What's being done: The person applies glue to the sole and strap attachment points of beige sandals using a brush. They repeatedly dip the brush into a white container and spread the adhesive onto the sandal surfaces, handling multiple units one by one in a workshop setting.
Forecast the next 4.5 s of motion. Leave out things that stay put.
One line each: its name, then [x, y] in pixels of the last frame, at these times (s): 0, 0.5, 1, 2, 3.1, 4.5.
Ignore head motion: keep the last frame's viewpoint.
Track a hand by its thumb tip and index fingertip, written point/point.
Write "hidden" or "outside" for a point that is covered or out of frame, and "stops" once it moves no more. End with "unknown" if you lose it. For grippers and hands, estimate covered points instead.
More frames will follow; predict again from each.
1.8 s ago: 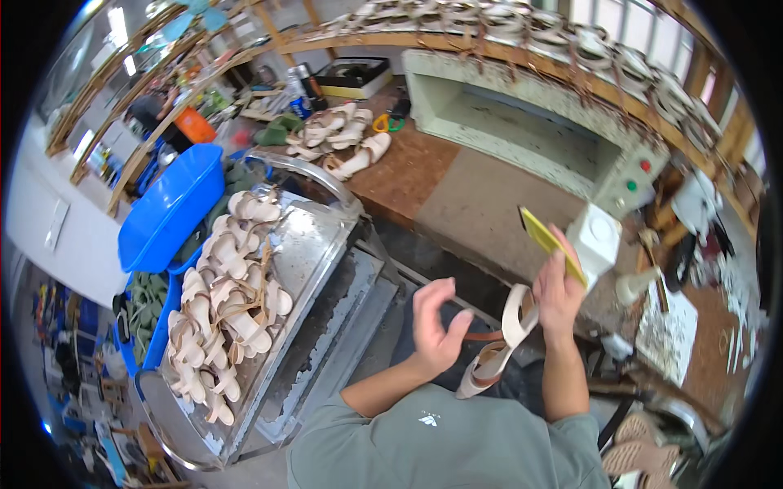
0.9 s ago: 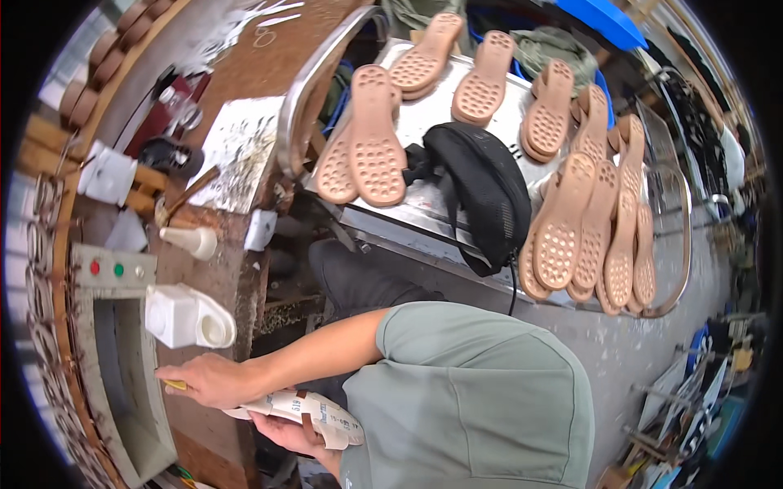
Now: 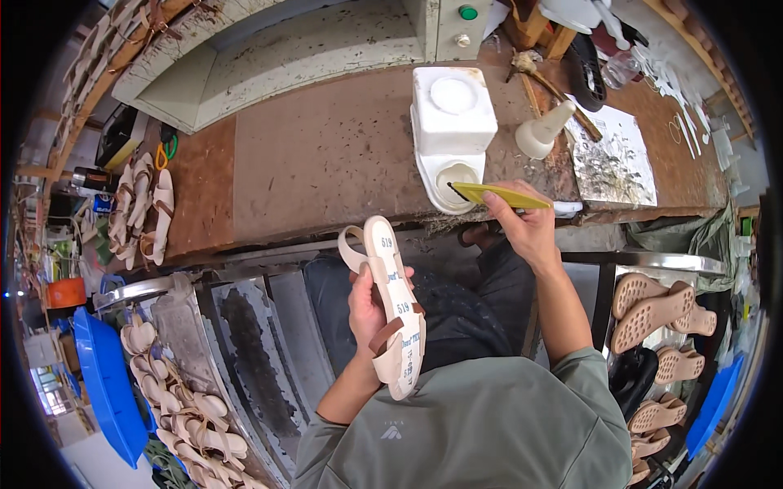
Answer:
beige sandal with brown strap: [394, 306] [397, 274] [426, 312] [427, 365] [430, 365] [421, 377]
yellow glue brush: [498, 196] [492, 194] [489, 257] [499, 369] [514, 407] [518, 409]
left hand: [364, 268]/[393, 256] [365, 238]/[393, 222] [380, 276]/[431, 254] [368, 334]/[425, 303] [378, 339]/[436, 296] [348, 356]/[427, 311]
right hand: [491, 197]/[489, 190] [485, 196]/[482, 196] [489, 262]/[487, 247] [499, 377]/[504, 363] [507, 416]/[516, 401] [513, 409]/[517, 406]

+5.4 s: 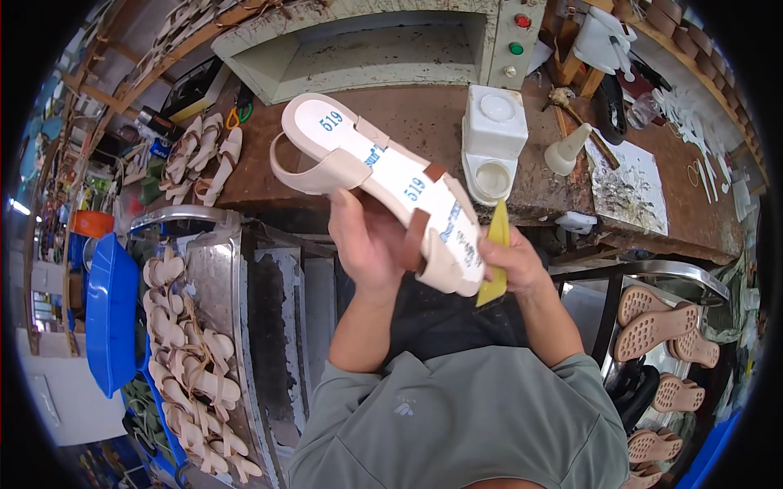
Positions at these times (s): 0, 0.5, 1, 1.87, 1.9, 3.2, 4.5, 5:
beige sandal with brown strap: [389, 189] [374, 198] [390, 189] [384, 256] [384, 260] [377, 187] [403, 258] [401, 269]
yellow glue brush: [494, 254] [542, 185] [521, 183] [508, 240] [516, 268] [515, 189] [510, 336] [514, 269]
left hand: [336, 194]/[362, 153] [389, 217]/[404, 213] [387, 194]/[405, 194] [451, 286]/[457, 271] [451, 290]/[458, 273] [391, 204]/[395, 187] [395, 319]/[419, 248] [406, 339]/[430, 263]
right hand: [482, 238]/[480, 263] [538, 174]/[527, 181] [509, 186]/[508, 178] [503, 254]/[500, 242] [503, 281]/[502, 264] [504, 189]/[503, 189] [490, 351]/[496, 326] [497, 282]/[496, 270]

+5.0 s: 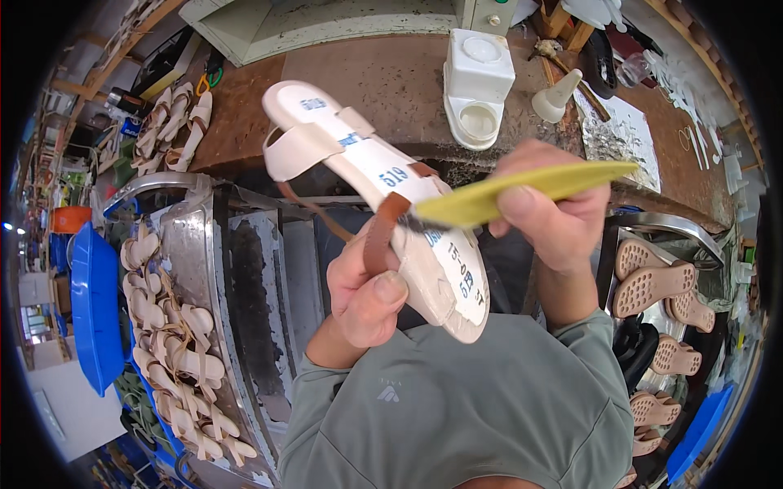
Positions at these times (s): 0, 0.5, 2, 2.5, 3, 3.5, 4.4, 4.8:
beige sandal with brown strap: [385, 196] [320, 192] [326, 186] [343, 185] [366, 213] [356, 215] [397, 222] [408, 217]
yellow glue brush: [520, 193] [542, 280] [545, 259] [563, 175] [486, 156] [549, 159] [510, 265] [541, 312]
left hand: [395, 279]/[419, 191] [380, 267]/[386, 242] [395, 258]/[386, 212] [298, 225]/[335, 162] [287, 222]/[299, 189] [386, 245]/[381, 222] [409, 269]/[410, 237] [394, 270]/[369, 242]
right hand: [501, 208]/[498, 195] [529, 313]/[539, 277] [534, 283]/[535, 248] [582, 158]/[564, 152] [461, 121]/[460, 146] [564, 122]/[535, 138] [505, 310]/[507, 275] [529, 311]/[529, 284]

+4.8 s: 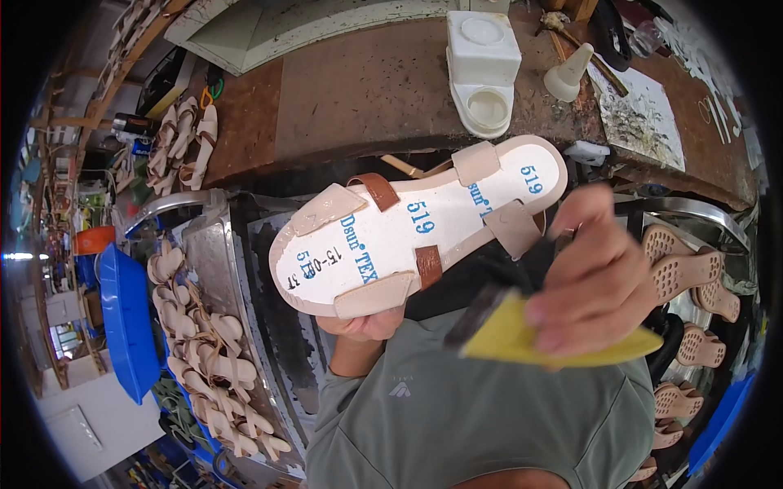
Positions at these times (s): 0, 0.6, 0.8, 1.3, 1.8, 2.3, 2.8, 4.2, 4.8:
beige sandal with brown strap: [410, 229] [408, 229] [392, 239] [365, 245] [365, 244] [323, 231] [327, 153] [408, 143] [427, 156]
yellow glue brush: [544, 336] [538, 341] [534, 296] [479, 310] [505, 275] [504, 189] [475, 194] [529, 119] [514, 180]
left hand: [400, 283]/[371, 259] [412, 274]/[405, 250] [431, 283]/[425, 254] [409, 267]/[401, 242] [395, 277]/[376, 254] [299, 274]/[273, 249] [373, 246]/[357, 157] [408, 181]/[430, 189] [446, 240]/[454, 250]
right hand: [532, 334]/[532, 307] [531, 341]/[534, 327] [512, 331]/[518, 300] [473, 354]/[471, 342] [510, 322]/[499, 283] [481, 191]/[460, 194] [448, 180]/[443, 195] [522, 113]/[518, 114] [502, 195]/[508, 170]

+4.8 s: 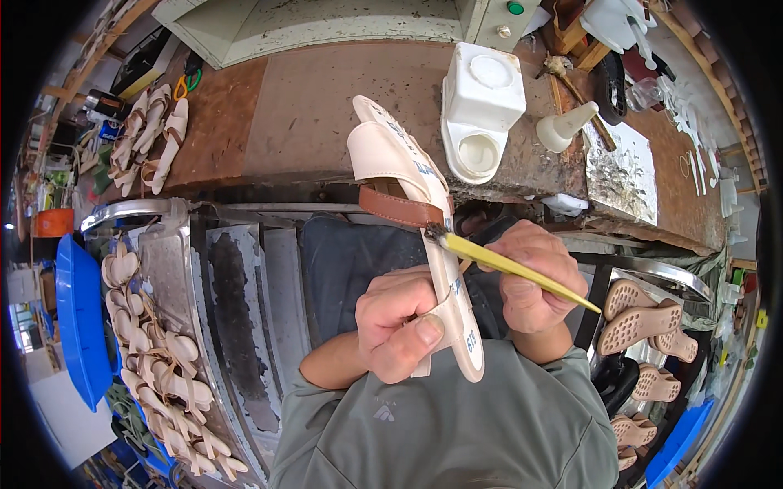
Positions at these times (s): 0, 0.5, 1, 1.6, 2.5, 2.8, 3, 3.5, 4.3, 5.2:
beige sandal with brown strap: [422, 226] [425, 245] [422, 257] [404, 286] [384, 329] [378, 330] [377, 329] [347, 321] [248, 293] [194, 59]
yellow glue brush: [511, 267] [522, 312] [530, 349] [522, 391] [542, 342] [544, 338] [555, 342] [487, 362] [531, 271] [323, 126]
left hand: [437, 327]/[438, 326] [435, 345]/[437, 339] [428, 355]/[424, 337] [409, 375]/[405, 366] [420, 403]/[401, 400] [413, 403]/[396, 398] [412, 402]/[392, 397] [372, 379]/[377, 374] [296, 327]/[329, 293] [249, 162]/[261, 148]
right hand: [496, 279]/[507, 256] [509, 324]/[516, 304] [514, 363]/[523, 339] [509, 398]/[518, 381] [521, 353]/[538, 325] [522, 360]/[529, 327] [536, 364]/[538, 335] [473, 381]/[473, 358] [530, 251]/[506, 253] [293, 130]/[302, 146]

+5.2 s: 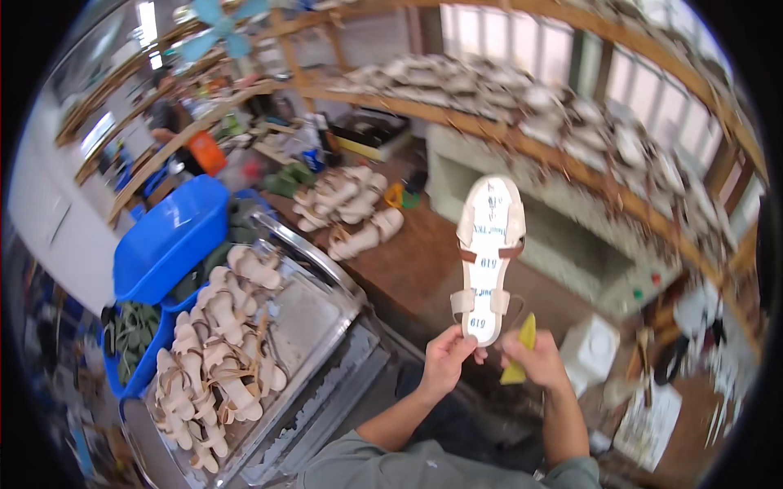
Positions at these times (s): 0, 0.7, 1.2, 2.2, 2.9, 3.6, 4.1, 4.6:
beige sandal with brown strap: [488, 259] [365, 58] [377, 60] hidden hidden hidden hidden hidden
yellow glue brush: [520, 350] [572, 260] [605, 277] [699, 413] [703, 371] [687, 396] [687, 416] [649, 393]
white glue container: [589, 352] [589, 352] [589, 352] [584, 355] [580, 338] [577, 346] [586, 354] [593, 353]
left hand: [472, 339]/[480, 334] [361, 73]/[366, 78] [353, 79]/[356, 83] [581, 351]/[601, 312] [566, 325]/[553, 294] [566, 324]/[564, 295] [580, 339]/[593, 306] [581, 363]/[594, 318]
right hand: [506, 343]/[501, 350] [557, 243]/[556, 254] [593, 264]/[589, 275] [688, 427]/[706, 409] [702, 371]/[708, 361] [690, 394]/[691, 385] [690, 410]/[690, 404] [656, 389]/[655, 383]

